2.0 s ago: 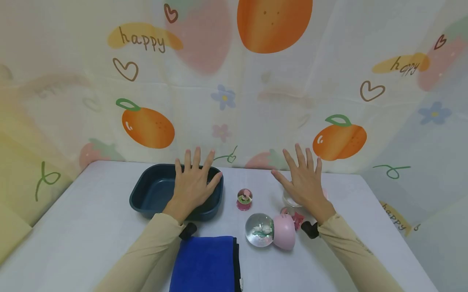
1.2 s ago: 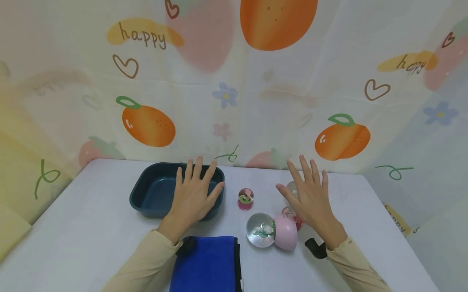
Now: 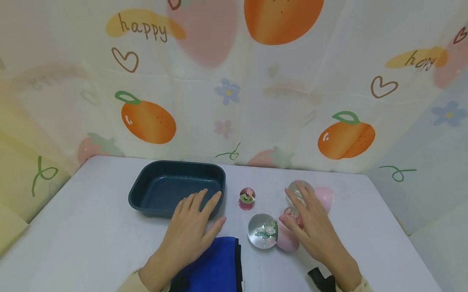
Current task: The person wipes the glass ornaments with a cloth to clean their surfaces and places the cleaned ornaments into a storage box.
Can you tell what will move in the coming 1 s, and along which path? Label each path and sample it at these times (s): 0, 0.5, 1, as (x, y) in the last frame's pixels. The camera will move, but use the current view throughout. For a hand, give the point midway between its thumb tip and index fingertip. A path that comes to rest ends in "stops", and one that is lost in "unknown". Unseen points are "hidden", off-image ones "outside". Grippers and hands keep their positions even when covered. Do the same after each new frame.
left hand: (219, 206) (222, 225) (222, 241)
right hand: (279, 202) (272, 217) (271, 227)

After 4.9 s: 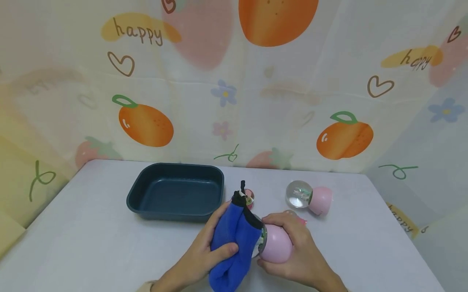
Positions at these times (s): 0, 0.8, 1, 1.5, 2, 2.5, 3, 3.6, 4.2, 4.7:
blue cloth with black trim: (235, 241) (222, 239) (229, 241) (219, 238) (221, 240) (223, 242) (216, 234) (225, 241) stops
left hand: (231, 221) (225, 216) (232, 224) (223, 223) (227, 221) (229, 227) (221, 221) (230, 227) stops

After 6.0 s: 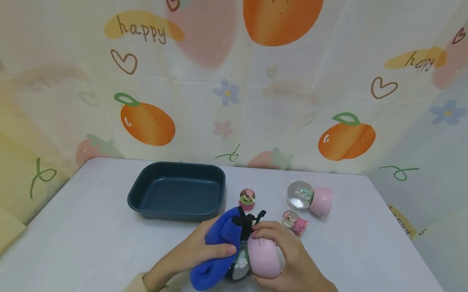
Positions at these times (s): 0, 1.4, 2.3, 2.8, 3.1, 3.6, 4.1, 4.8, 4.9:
blue cloth with black trim: (220, 246) hidden (227, 241) (230, 240) (229, 241) (222, 239) stops
large snow globe with pink base: (250, 258) (261, 246) (266, 229) (261, 241) (258, 242) (258, 239) (258, 236) (252, 238) (253, 239)
right hand: (247, 255) (259, 241) (264, 227) (260, 235) (260, 244) (259, 238) (257, 240) (249, 244) (250, 245)

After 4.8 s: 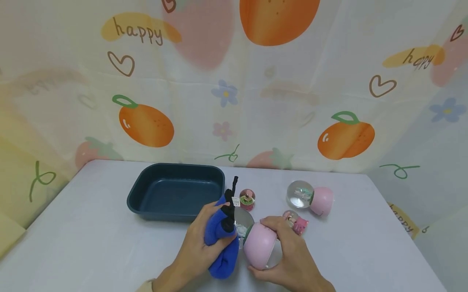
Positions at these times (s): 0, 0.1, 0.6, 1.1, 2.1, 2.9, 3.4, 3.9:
blue cloth with black trim: (222, 238) (223, 239) (223, 241) (216, 249) (219, 250) (226, 245) (230, 242) (227, 243)
large snow globe with pink base: (252, 238) (252, 240) (254, 244) (247, 259) (245, 267) (255, 243) (265, 223) (263, 229)
left hand: (229, 217) (231, 219) (233, 221) (233, 235) (231, 232) unknown
right hand: (248, 244) (249, 245) (252, 249) (250, 258) (243, 266) (262, 248) (265, 229) (265, 230)

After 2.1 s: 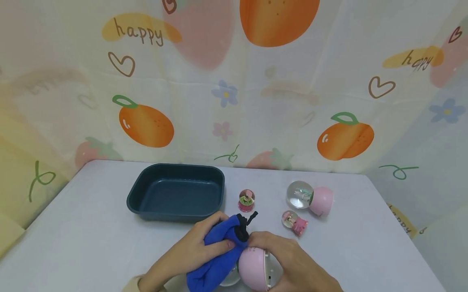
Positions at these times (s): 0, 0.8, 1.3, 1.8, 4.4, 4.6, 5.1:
blue cloth with black trim: (219, 250) (226, 245) (230, 242) (226, 243) hidden (226, 245) (220, 240)
large snow globe with pink base: (245, 267) (254, 243) (265, 223) (262, 229) (262, 231) (264, 234) (261, 237)
right hand: (243, 266) (262, 248) (265, 229) (265, 230) (259, 231) (257, 233) (255, 236)

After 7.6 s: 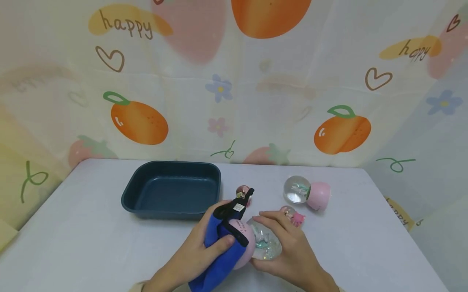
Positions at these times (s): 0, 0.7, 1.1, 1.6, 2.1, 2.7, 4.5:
blue cloth with black trim: (220, 248) (210, 238) (218, 246) (209, 238) (202, 229) (210, 236) hidden
left hand: (227, 215) (214, 210) (224, 212) (213, 205) (202, 199) (213, 206) unknown

